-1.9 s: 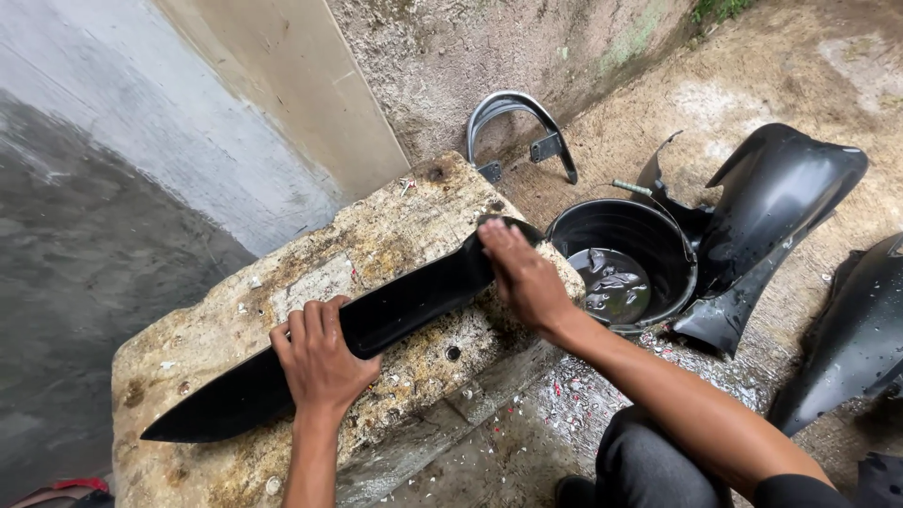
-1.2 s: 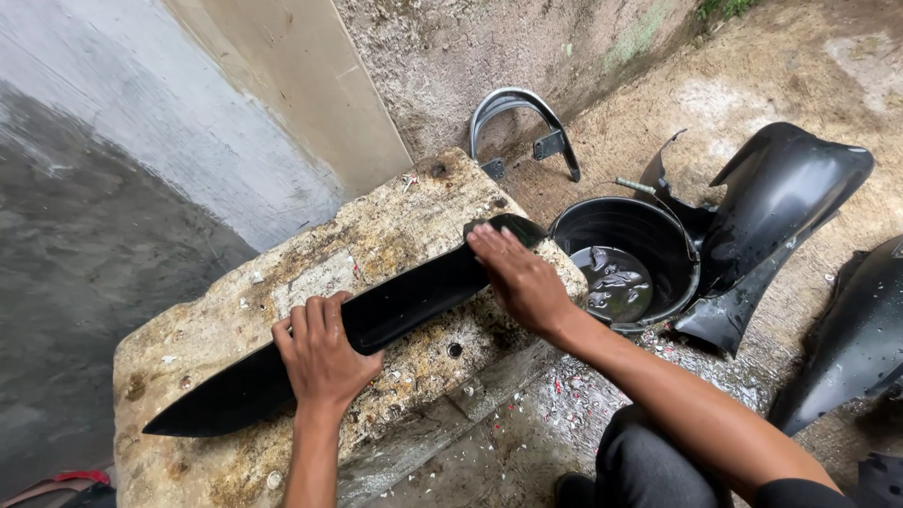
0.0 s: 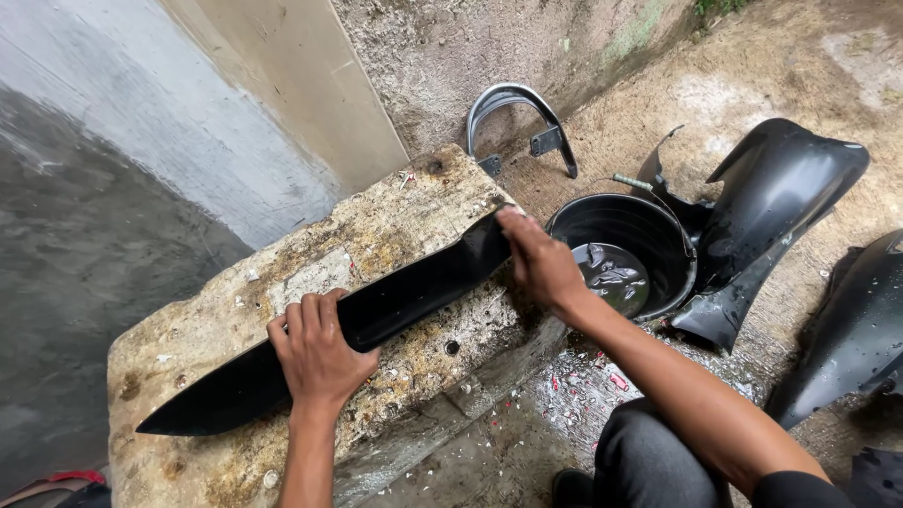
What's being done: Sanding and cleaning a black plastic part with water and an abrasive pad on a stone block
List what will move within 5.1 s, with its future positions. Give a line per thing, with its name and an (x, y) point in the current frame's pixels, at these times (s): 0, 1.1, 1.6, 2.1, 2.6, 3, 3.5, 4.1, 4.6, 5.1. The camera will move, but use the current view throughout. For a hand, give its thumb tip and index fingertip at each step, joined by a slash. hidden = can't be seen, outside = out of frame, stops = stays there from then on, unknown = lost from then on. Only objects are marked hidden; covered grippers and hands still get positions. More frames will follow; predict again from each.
right hand: (508, 234)/(497, 212) (522, 229)/(519, 213) (524, 228)/(518, 211) (518, 232)/(513, 211) (513, 231)/(505, 209) (510, 237)/(500, 212) (503, 244)/(494, 217) (515, 233)/(512, 212) (504, 250)/(496, 219) (508, 249)/(505, 221)

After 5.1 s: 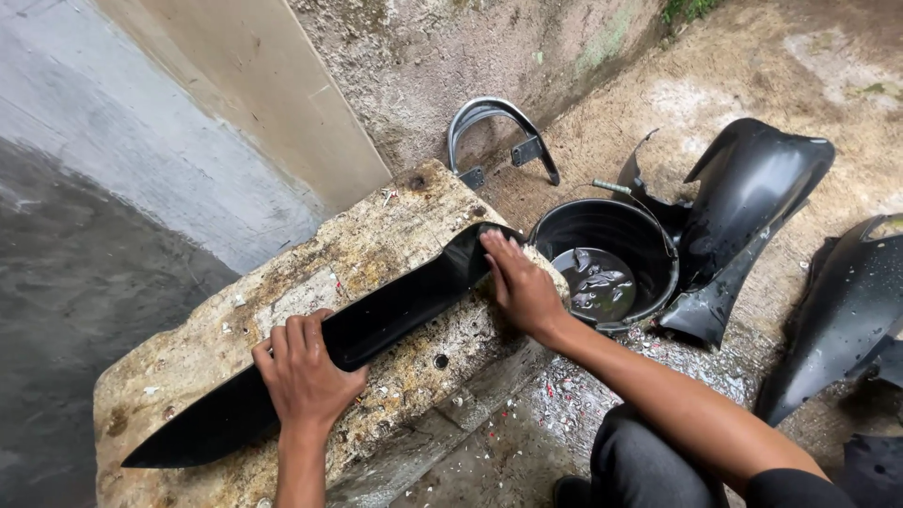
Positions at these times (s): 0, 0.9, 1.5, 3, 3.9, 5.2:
small dark abrasive pad: (488, 233) (488, 240) (470, 256) (482, 252) (486, 232) (461, 242)
right hand: (489, 262)/(484, 235) (485, 263)/(483, 240) (470, 289)/(462, 263) (485, 284)/(475, 257) (490, 257)/(481, 233) (459, 269)/(445, 250)

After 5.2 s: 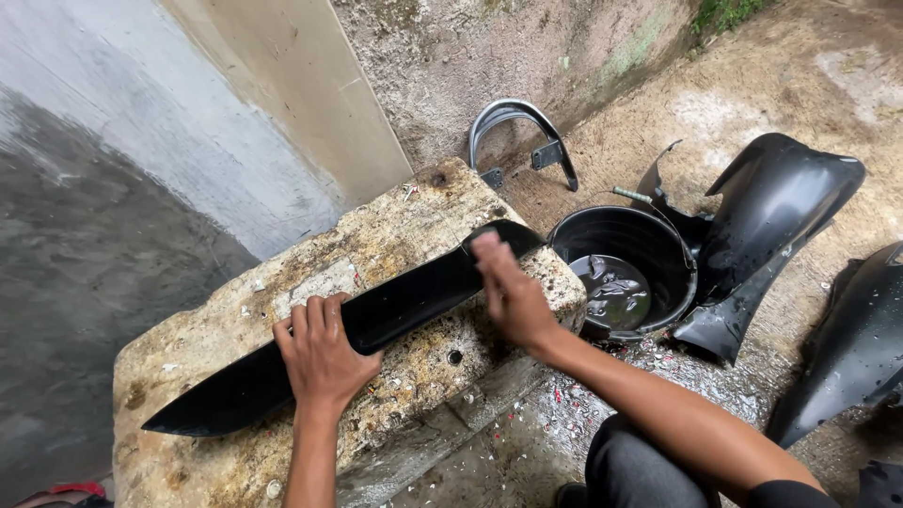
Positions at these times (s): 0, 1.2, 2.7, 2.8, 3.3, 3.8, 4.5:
small dark abrasive pad: (483, 238) (478, 235) (500, 238) (483, 241) (484, 248) (480, 252) (507, 242)
right hand: (479, 265)/(467, 245) (477, 265)/(465, 237) (497, 266)/(488, 239) (497, 274)/(474, 246) (504, 290)/(475, 253) (505, 303)/(471, 257) (520, 288)/(506, 244)

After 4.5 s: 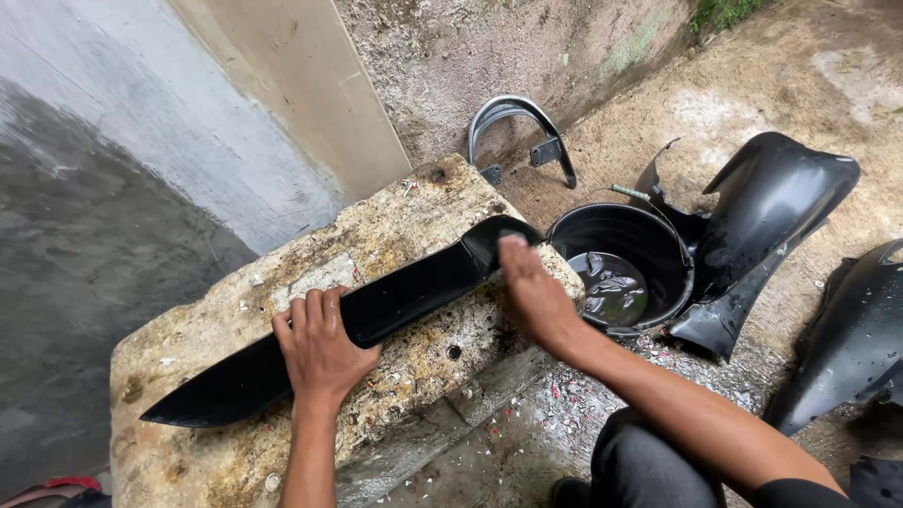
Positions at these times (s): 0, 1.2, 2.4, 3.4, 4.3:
small dark abrasive pad: (509, 238) (533, 227) (498, 226) (496, 222) (516, 231)
right hand: (523, 285)/(509, 240) (543, 265)/(533, 224) (515, 276)/(488, 227) (516, 274)/(490, 225) (535, 279)/(513, 226)

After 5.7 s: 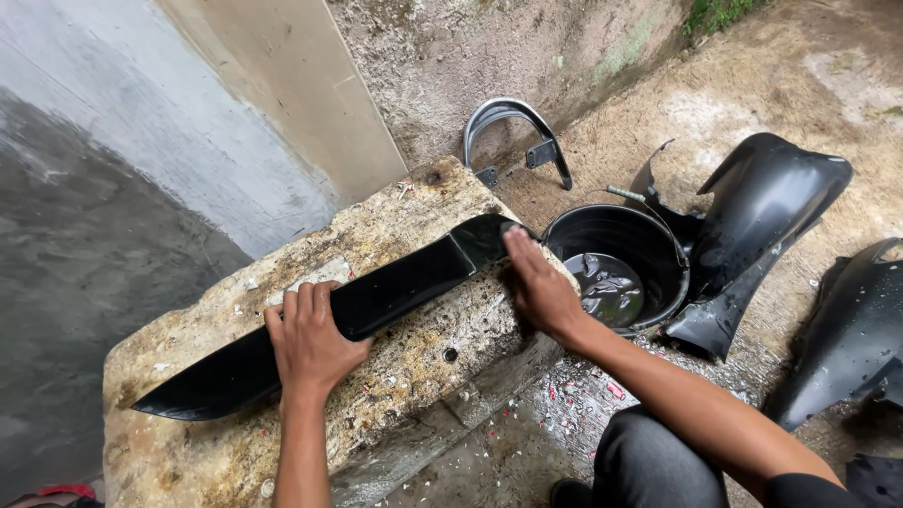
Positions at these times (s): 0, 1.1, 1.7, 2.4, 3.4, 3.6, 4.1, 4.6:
small dark abrasive pad: (511, 230) (535, 237) (515, 240) (474, 244) (481, 240) (535, 229) (529, 228) (509, 228)
right hand: (524, 273)/(505, 230) (541, 279)/(531, 238) (517, 278)/(510, 233) (499, 291)/(469, 250) (502, 285)/(474, 242) (536, 257)/(527, 227) (536, 261)/(527, 232) (524, 273)/(506, 227)

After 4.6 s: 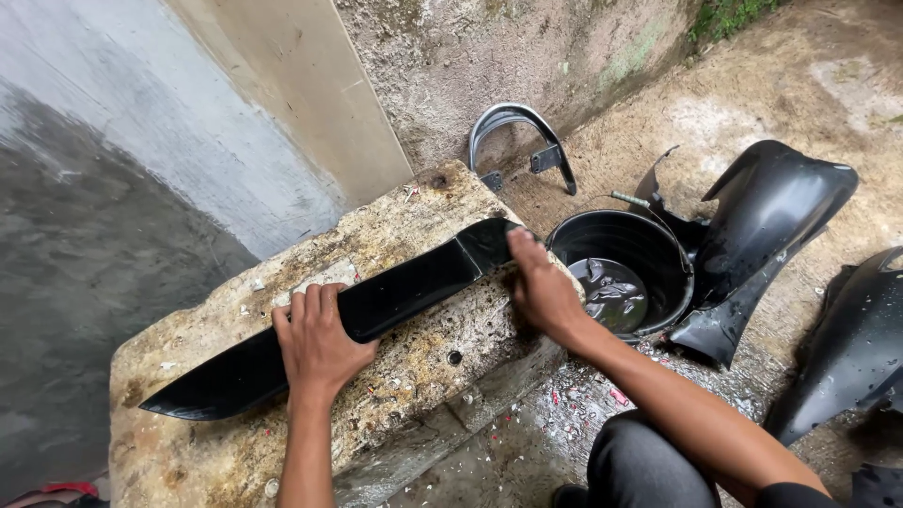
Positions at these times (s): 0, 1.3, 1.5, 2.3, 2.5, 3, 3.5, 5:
small dark abrasive pad: (515, 231) (470, 240) (512, 224) (459, 238) (509, 219) (506, 217) (496, 213) (469, 235)
right hand: (528, 276)/(512, 231) (506, 288)/(465, 245) (537, 266)/(511, 223) (499, 277)/(454, 246) (534, 268)/(508, 221) (531, 264)/(506, 219) (522, 265)/(494, 216) (503, 285)/(461, 241)

